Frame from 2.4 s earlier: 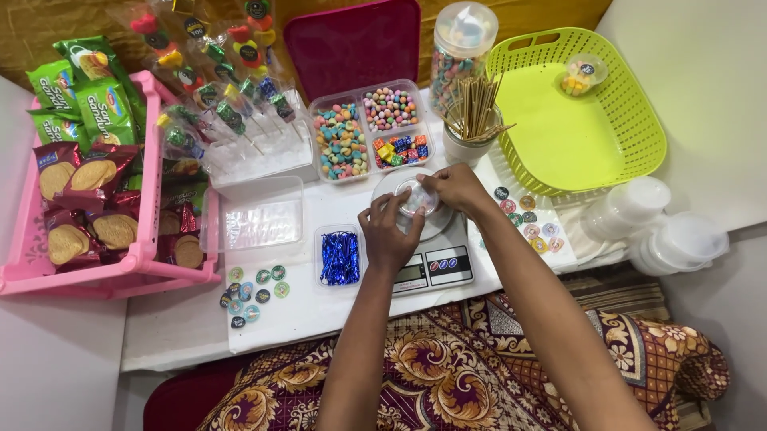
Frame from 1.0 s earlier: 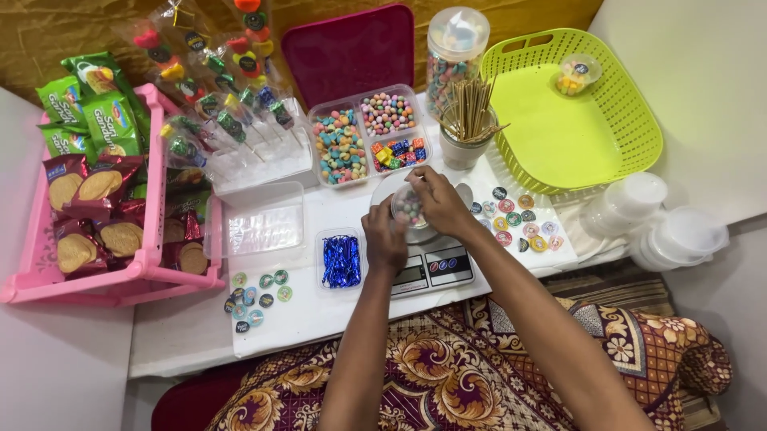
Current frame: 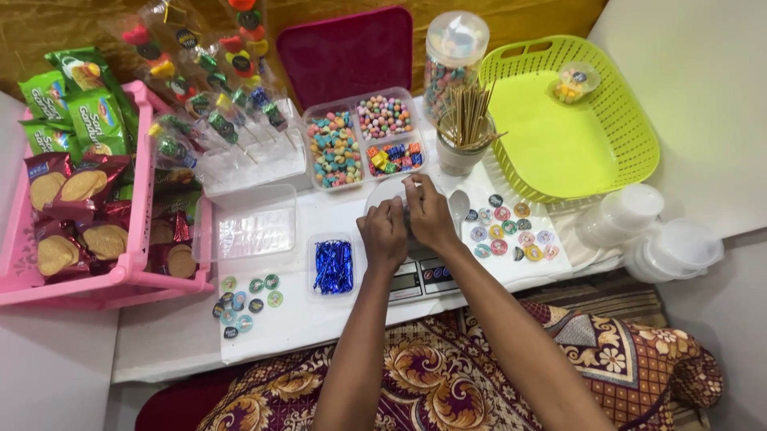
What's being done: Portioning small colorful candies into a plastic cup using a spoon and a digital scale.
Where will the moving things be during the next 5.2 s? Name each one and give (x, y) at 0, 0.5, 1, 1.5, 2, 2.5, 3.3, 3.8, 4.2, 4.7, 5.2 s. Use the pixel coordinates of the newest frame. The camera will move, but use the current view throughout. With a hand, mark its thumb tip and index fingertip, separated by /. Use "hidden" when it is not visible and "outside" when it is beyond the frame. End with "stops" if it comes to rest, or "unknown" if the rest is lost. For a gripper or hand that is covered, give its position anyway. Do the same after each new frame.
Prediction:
left hand: (397, 198)/(402, 208) (395, 200)/(401, 212) (390, 198)/(397, 210) (386, 200)/(390, 208) (382, 204)/(390, 210) (385, 201)/(392, 214) (382, 198)/(393, 215) (386, 198)/(383, 181) (394, 201)/(385, 189) (392, 201)/(384, 191) (343, 257)/(341, 255)
right hand: (409, 182)/(404, 181) (414, 179)/(405, 188) (410, 187)/(403, 190) (413, 179)/(402, 196) (421, 176)/(404, 203) (409, 176)/(404, 209) (406, 175)/(408, 211) (401, 187)/(401, 190) (407, 185)/(411, 174) (405, 188)/(406, 187) (404, 194)/(409, 186)

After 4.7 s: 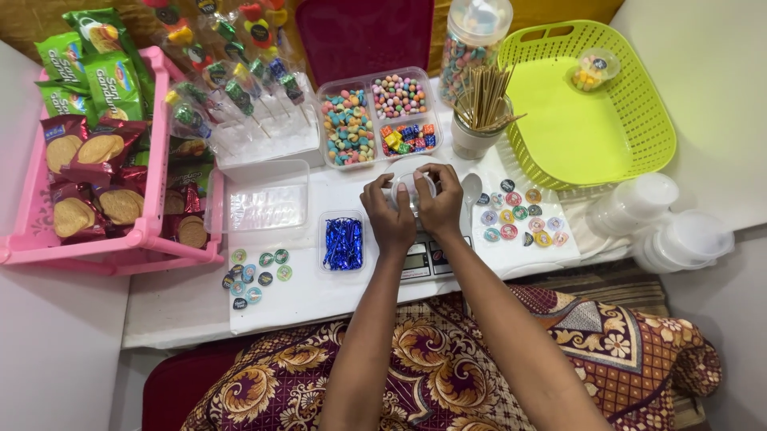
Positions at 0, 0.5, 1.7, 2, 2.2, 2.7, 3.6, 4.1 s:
round green sticker: (284, 273) (284, 273) (376, 244) (404, 197) (408, 192) (408, 188) (413, 188) hidden
left hand: (402, 186)/(395, 175) (352, 240)/(350, 238) (372, 250)/(366, 250) (399, 202)/(397, 201) (404, 197)/(400, 199) (403, 194)/(388, 181) (409, 193)/(399, 184) (409, 191)/(397, 182)

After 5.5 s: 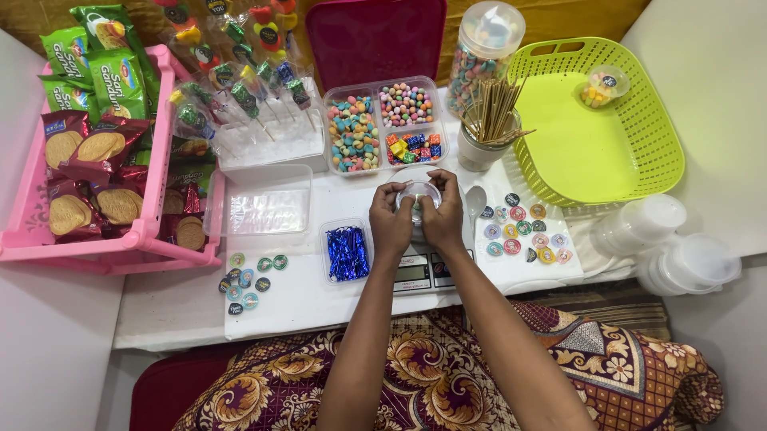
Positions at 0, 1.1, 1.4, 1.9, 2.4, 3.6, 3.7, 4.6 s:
clear lidded cup of pastel candies: (417, 201) (416, 204) (420, 203) (422, 204) (420, 200) (543, 100) (534, 100) (520, 84)
round green sticker: hidden (415, 194) (420, 192) (421, 195) (419, 192) (545, 93) (537, 93) (523, 78)
left hand: (410, 198)/(404, 187) (411, 201)/(403, 188) (408, 200)/(413, 187) (428, 229)/(414, 178) (429, 223)/(394, 167) (449, 212)/(440, 203) stops
right hand: (424, 198)/(429, 174) (421, 194)/(428, 177) (429, 198)/(428, 176) (431, 200)/(434, 176) (422, 218)/(431, 167) (525, 112)/(560, 98) (518, 114)/(550, 103) (612, 102)/(605, 105)

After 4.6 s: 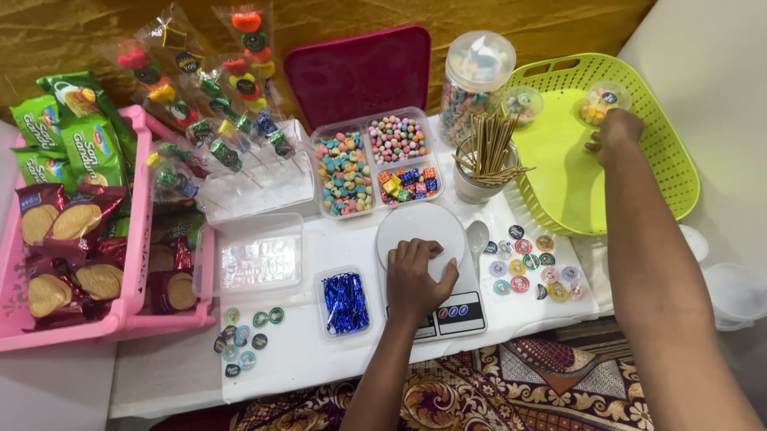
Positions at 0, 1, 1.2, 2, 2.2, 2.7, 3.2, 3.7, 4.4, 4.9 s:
clear lidded cup of yellow candies: (604, 103) (552, 93) (550, 101) stops
clear plastic cup with hinged lid: hidden hidden hidden (666, 241) (667, 241) (668, 240) (685, 236) (689, 240) (716, 242) (723, 240)
left hand: (450, 262)/(439, 250) (449, 262)/(439, 255) (447, 258)/(439, 252) (443, 259)/(433, 260) (442, 260)/(433, 261) (442, 261)/(433, 265) stops
right hand: (618, 119)/(611, 120) (581, 86)/(590, 102) (582, 81)/(583, 88) (628, 258)/(684, 226) (635, 251)/(691, 223) (627, 252)/(686, 226) (642, 243)/(704, 224) (647, 247)/(710, 230) (678, 240)/(735, 232) (683, 243)/(738, 231)

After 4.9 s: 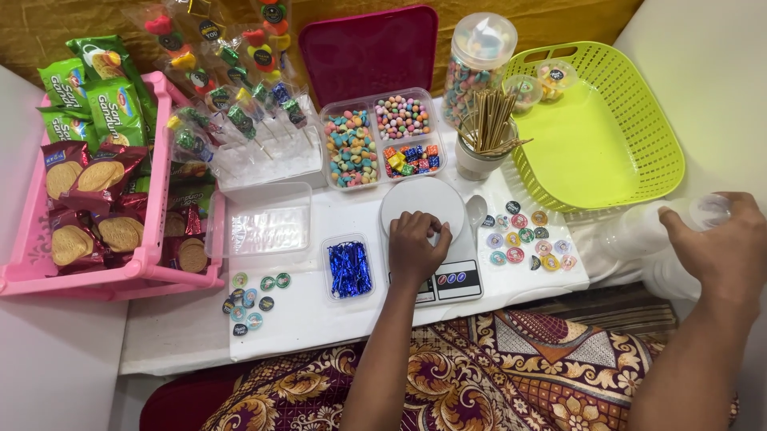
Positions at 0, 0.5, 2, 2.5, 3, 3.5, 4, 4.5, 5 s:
clear plastic cup with hinged lid: (707, 212) hidden (417, 205) (415, 205) (410, 207) (408, 202) stops
translucent plastic spoon: (476, 212) (476, 212) (478, 205) (476, 191) (408, 150) (406, 124) (412, 125) (415, 122) (409, 118)
left hand: (444, 226)/(437, 232) (449, 227)/(439, 229) (443, 212)/(401, 185) (439, 211)/(398, 187) (434, 212)/(391, 189) stops

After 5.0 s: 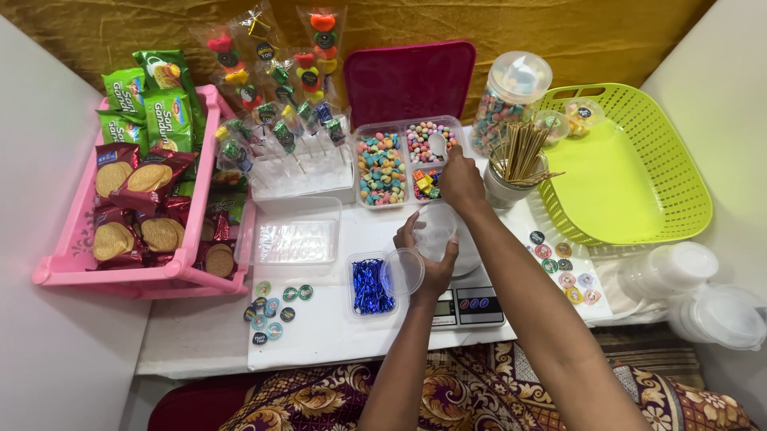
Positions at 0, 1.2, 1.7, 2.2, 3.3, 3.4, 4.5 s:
clear plastic cup with hinged lid: (435, 225) (435, 228) (448, 232) (460, 234) stops
translucent plastic spoon: (437, 145) (432, 138) (449, 179) (463, 234) (449, 147) (450, 143) (440, 139)
left hand: (457, 238)/(418, 212) (456, 241)/(422, 213) (467, 243)/(430, 211) (481, 252)/(446, 214) (476, 250)/(450, 224) stops
right hand: (453, 169)/(452, 155) (453, 156)/(451, 154) (485, 200)/(479, 193) (507, 248)/(500, 243) (469, 182)/(465, 170) (462, 175)/(461, 164) (453, 158)/(451, 152)

